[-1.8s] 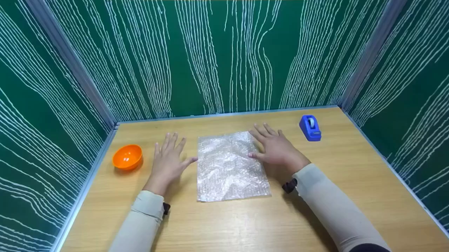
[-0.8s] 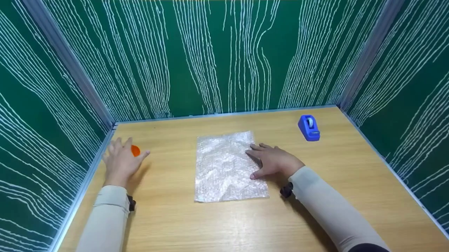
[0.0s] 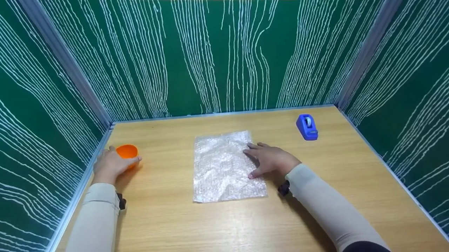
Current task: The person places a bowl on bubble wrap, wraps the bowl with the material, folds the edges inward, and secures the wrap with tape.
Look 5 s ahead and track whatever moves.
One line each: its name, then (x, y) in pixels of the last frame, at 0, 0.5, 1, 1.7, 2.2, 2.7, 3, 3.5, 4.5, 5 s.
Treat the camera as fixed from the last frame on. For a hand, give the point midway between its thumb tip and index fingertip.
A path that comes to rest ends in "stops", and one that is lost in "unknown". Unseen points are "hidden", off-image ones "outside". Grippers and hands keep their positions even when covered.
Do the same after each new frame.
orange plastic bowl: (125, 155) (128, 155) (142, 150) (189, 145) (213, 151) (226, 155) (227, 157) stops
left hand: (135, 151) (139, 153) (156, 148) (203, 146) (226, 151) (239, 154) (239, 156) (237, 161) stops

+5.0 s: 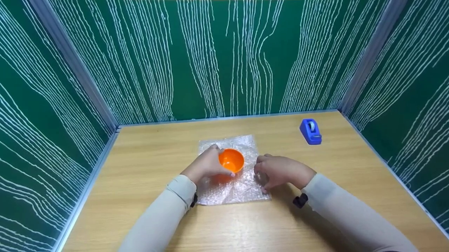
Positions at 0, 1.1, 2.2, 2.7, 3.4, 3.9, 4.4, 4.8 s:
bubble wrap sheet: (232, 176) (231, 177) (230, 177) (227, 174) (225, 171) stops
left hand: (239, 163) (239, 163) (238, 162) (239, 163) (234, 148) (236, 151) stops
right hand: (267, 183) (269, 183) (265, 170) (257, 161) (246, 152) (242, 153) (247, 151) (258, 139)

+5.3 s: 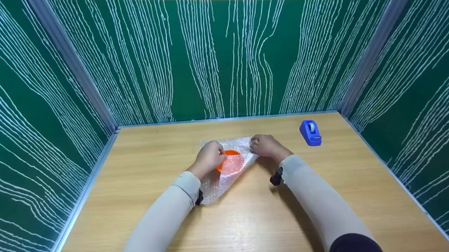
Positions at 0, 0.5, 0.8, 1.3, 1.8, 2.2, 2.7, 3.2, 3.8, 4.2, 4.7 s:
bubble wrap sheet: (227, 170) (227, 169) (228, 170) (227, 169) (226, 170) (225, 171) (224, 171) (219, 171) stops
left hand: (234, 156) (234, 155) (234, 156) (233, 156) (233, 155) (233, 155) (233, 156) (220, 150) (205, 145) stops
right hand: (260, 142) (258, 139) (259, 134) (254, 131) (247, 146) (242, 154) (242, 166) stops

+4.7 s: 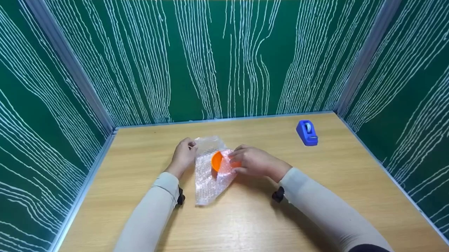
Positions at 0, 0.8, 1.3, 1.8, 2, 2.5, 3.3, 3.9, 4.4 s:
left hand: (206, 145) (218, 146) (226, 151) (234, 158) (234, 162) (235, 166) (216, 175) (213, 193) (213, 193)

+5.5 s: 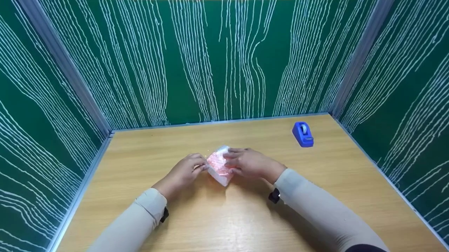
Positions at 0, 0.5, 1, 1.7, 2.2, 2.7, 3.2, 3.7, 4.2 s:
left hand: (218, 167) (223, 160) (223, 157) (222, 158) (218, 153) (219, 157) (227, 170) stops
right hand: (236, 168) (236, 167) (236, 166) (233, 169) (235, 169) (234, 169) (233, 167) (257, 137) (298, 118)

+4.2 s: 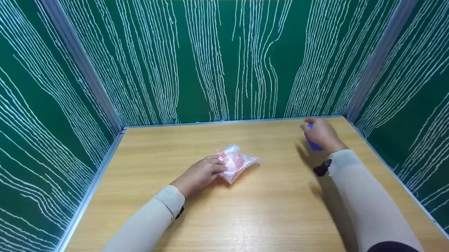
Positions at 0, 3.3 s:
right hand: (311, 121) (341, 139)

